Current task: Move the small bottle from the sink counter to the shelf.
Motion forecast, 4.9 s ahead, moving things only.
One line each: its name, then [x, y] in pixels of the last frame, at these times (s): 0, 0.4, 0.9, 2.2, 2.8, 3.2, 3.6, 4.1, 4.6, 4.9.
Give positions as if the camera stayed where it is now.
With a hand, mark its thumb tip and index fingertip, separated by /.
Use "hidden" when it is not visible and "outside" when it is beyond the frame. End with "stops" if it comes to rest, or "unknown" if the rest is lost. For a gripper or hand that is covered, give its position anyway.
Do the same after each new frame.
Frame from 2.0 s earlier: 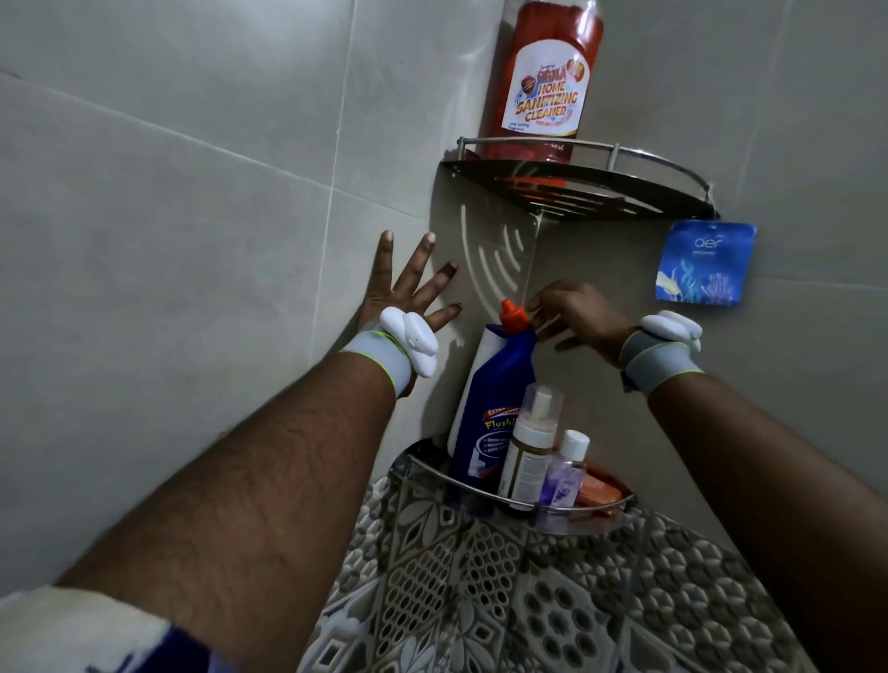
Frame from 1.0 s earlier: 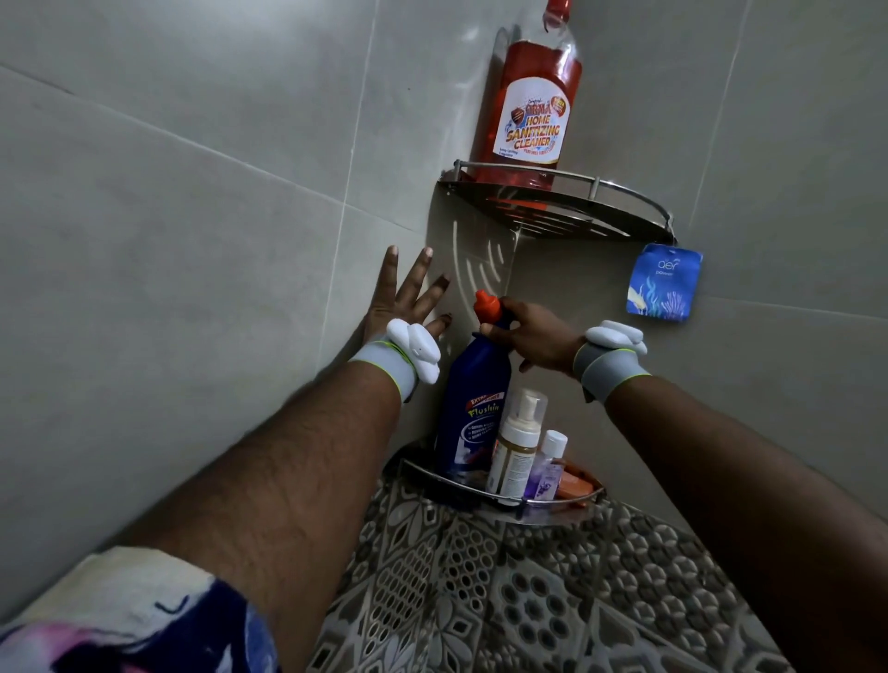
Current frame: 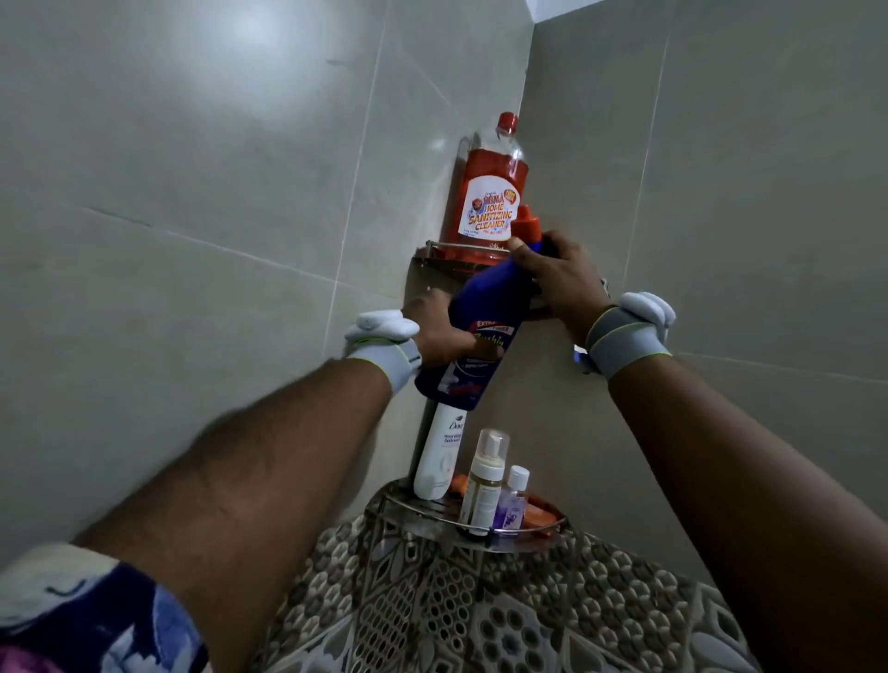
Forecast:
blue toilet cleaner bottle: [483, 319] [542, 211] [588, 129] [548, 223] stops
left hand: [502, 346]/[475, 317] [521, 231]/[500, 229] [431, 200]/[422, 179] [407, 199]/[406, 197] [410, 206]/[405, 199] [414, 249]/[411, 229] [395, 300]/[396, 275] stops
right hand: [514, 236]/[523, 239] [505, 221]/[531, 228] [546, 143]/[597, 130] [518, 229]/[552, 231] [522, 244]/[555, 242] [541, 246]/[558, 245] [539, 412]/[539, 413] [520, 489]/[522, 494] [513, 483]/[513, 484] [509, 484]/[510, 485]

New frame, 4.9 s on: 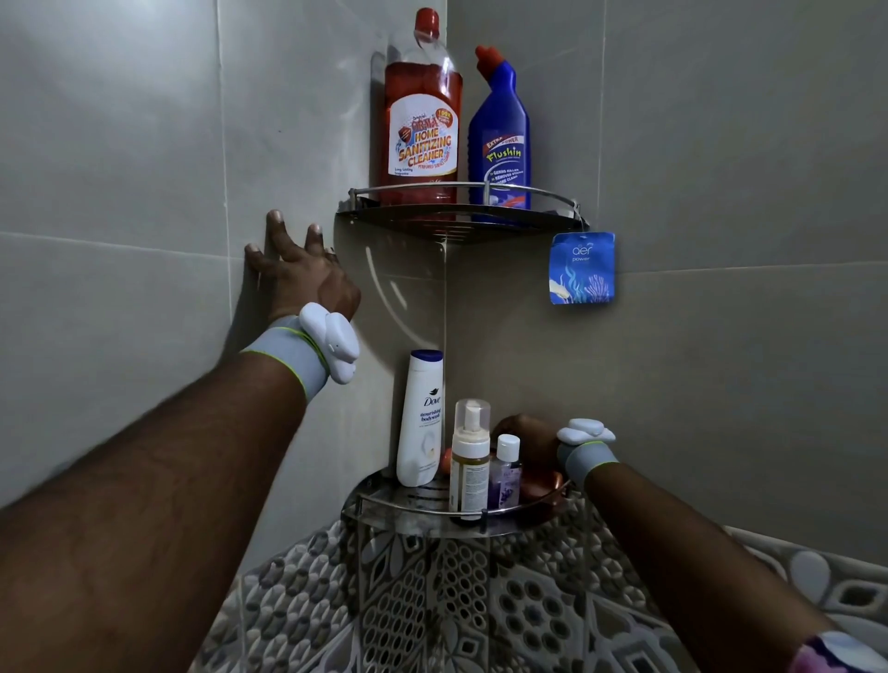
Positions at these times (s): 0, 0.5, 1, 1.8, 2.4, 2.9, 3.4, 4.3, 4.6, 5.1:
orange conditioner bottle: [531, 479] [525, 452] [537, 350] [593, 370] [559, 345] [434, 367] [370, 408] [376, 431] stops
left hand: [323, 274]/[325, 239] [323, 276]/[323, 242] [361, 331]/[339, 276] [559, 425]/[533, 359] [517, 417]/[475, 359] [417, 446]/[389, 379] [390, 415]/[375, 406] [395, 446]/[372, 412] stops
right hand: [502, 453]/[505, 453] [508, 437]/[500, 416] [549, 380]/[552, 343] [575, 396]/[613, 324] [570, 326]/[592, 295] [442, 347]/[450, 292] [385, 380]/[382, 324] [415, 382]/[410, 350] [419, 380]/[414, 351] [432, 375]/[441, 351]

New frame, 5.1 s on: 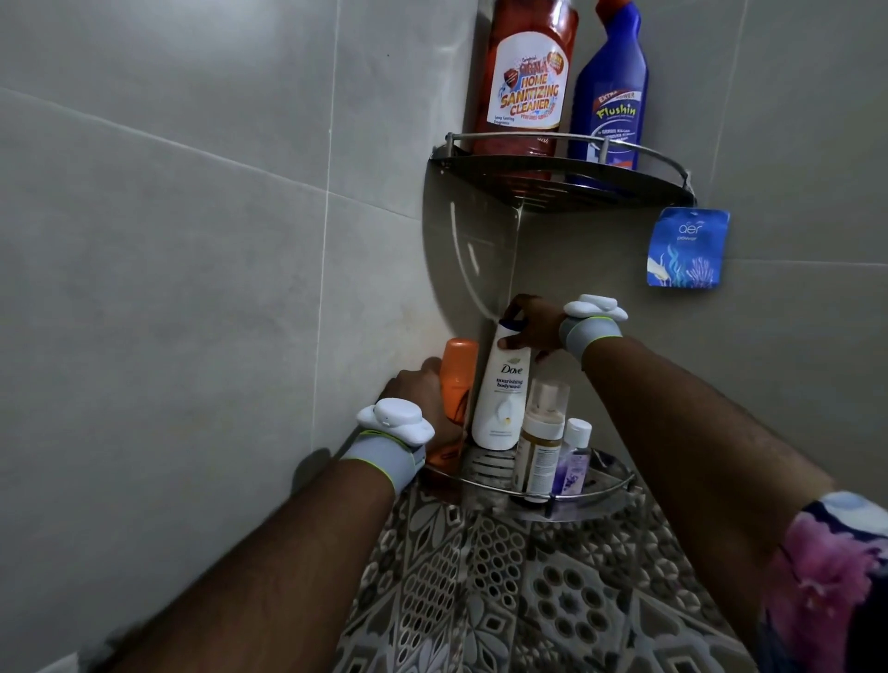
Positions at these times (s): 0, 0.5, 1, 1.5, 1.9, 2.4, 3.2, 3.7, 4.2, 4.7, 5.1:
orange conditioner bottle: [454, 395] [457, 393] [464, 402] [470, 409] [469, 411] [466, 410] [460, 410] stops
small purple bottle with white cap: [572, 459] [572, 459] [572, 459] [573, 459] [591, 466] [593, 474] stops
foam pump bottle with clear cap: [540, 443] [540, 443] [540, 443] [540, 443] [540, 443] [539, 443] [554, 430] [548, 424] [547, 418] [549, 419] [555, 421]
left hand: [461, 423]/[441, 381] [460, 428]/[441, 380] [459, 436]/[442, 384] [459, 444]/[433, 416] [451, 442]/[437, 408] [441, 457]/[426, 427] [445, 443]/[432, 420] [442, 444]/[428, 428] [443, 445]/[427, 423] [441, 446]/[427, 411] [442, 448]/[429, 427]
right hand: [499, 348]/[508, 324] [497, 347]/[516, 324] [584, 350]/[587, 344] [580, 474]/[567, 438] [592, 473]/[579, 440] [541, 433]/[535, 384] [544, 412]/[559, 371] [540, 407]/[552, 368] [549, 406]/[554, 366] [539, 376]/[553, 356] [559, 373]/[555, 352]

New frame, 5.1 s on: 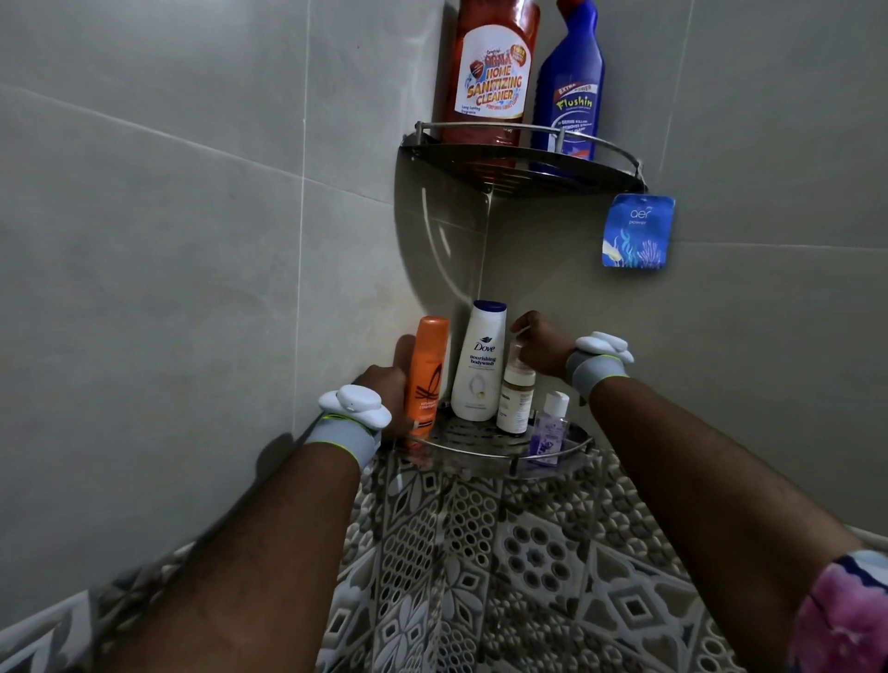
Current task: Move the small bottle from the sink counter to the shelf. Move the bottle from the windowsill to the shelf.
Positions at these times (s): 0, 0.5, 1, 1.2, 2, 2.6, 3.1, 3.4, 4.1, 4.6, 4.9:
left hand: [415, 416]/[403, 398] [412, 415]/[401, 397] [414, 421]/[391, 430] [390, 495]/[367, 518] outside outside unknown
right hand: [524, 348]/[521, 328] [509, 352]/[522, 334] [502, 362]/[490, 338] [417, 470]/[418, 458] outside outside outside unknown

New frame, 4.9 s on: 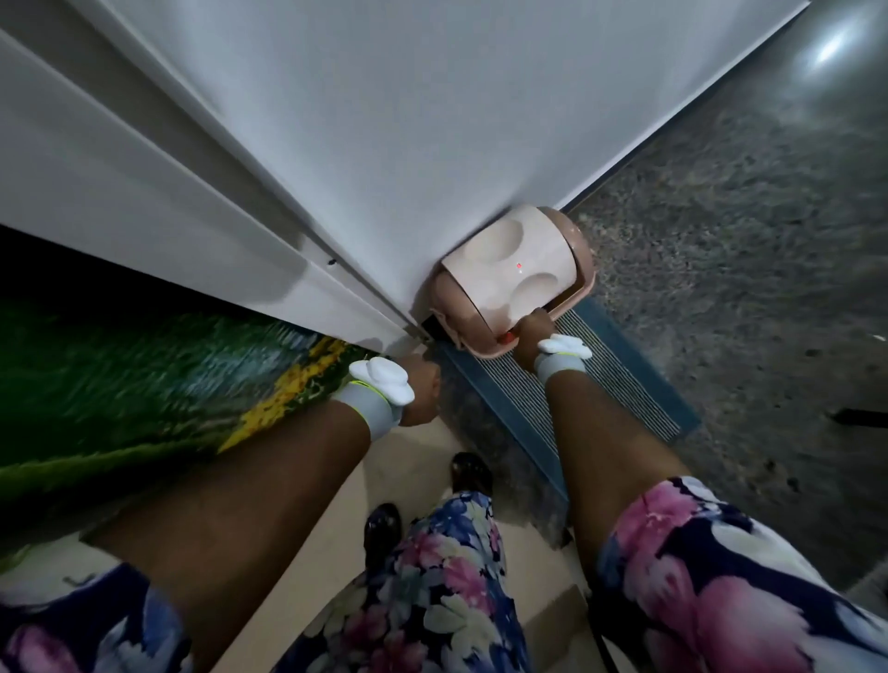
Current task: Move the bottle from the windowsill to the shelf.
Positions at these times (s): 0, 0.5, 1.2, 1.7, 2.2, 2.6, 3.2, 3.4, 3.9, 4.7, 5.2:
left hand: [432, 389]/[428, 388] [447, 391]/[435, 387] [416, 506]/[420, 474] outside/[337, 657] outside unknown
right hand: [512, 343]/[513, 334] [515, 343]/[505, 326] [548, 471]/[542, 451] outside outside outside unknown

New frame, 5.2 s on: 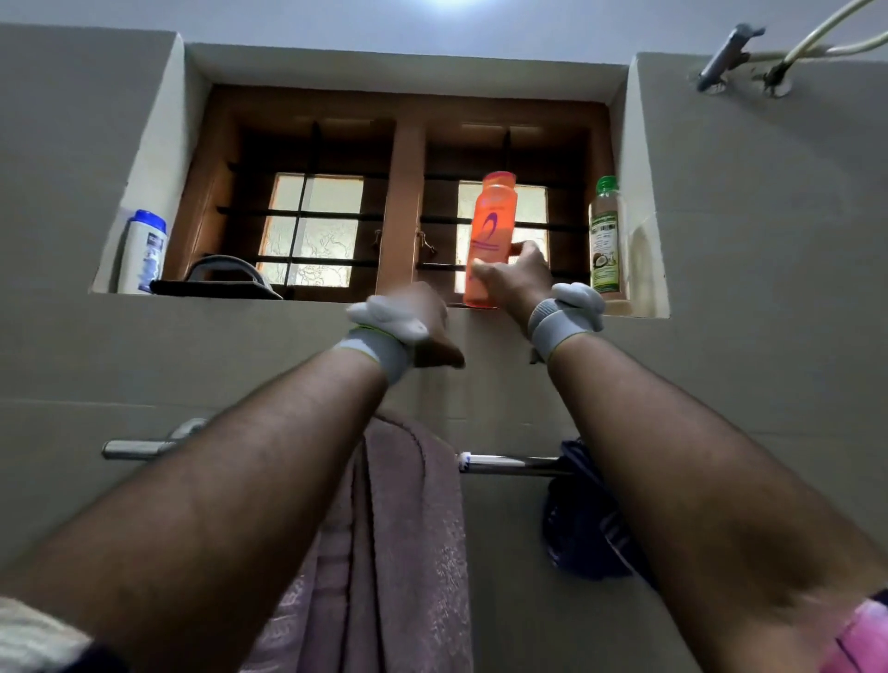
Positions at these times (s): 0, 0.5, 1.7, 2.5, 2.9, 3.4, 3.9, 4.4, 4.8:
orange L'Oreal shampoo bottle: [490, 239] [348, 226] outside outside outside hidden hidden hidden hidden
white shampoo bottle with blue cap and label: [142, 254] [142, 254] [137, 236] [4, 236] outside outside hidden hidden outside
left hand: [460, 345]/[438, 325] [347, 270]/[328, 262] outside outside outside unknown
right hand: [471, 262]/[499, 252] [316, 263]/[337, 250] [74, 235]/[142, 236] outside/[6, 230] outside outside unknown

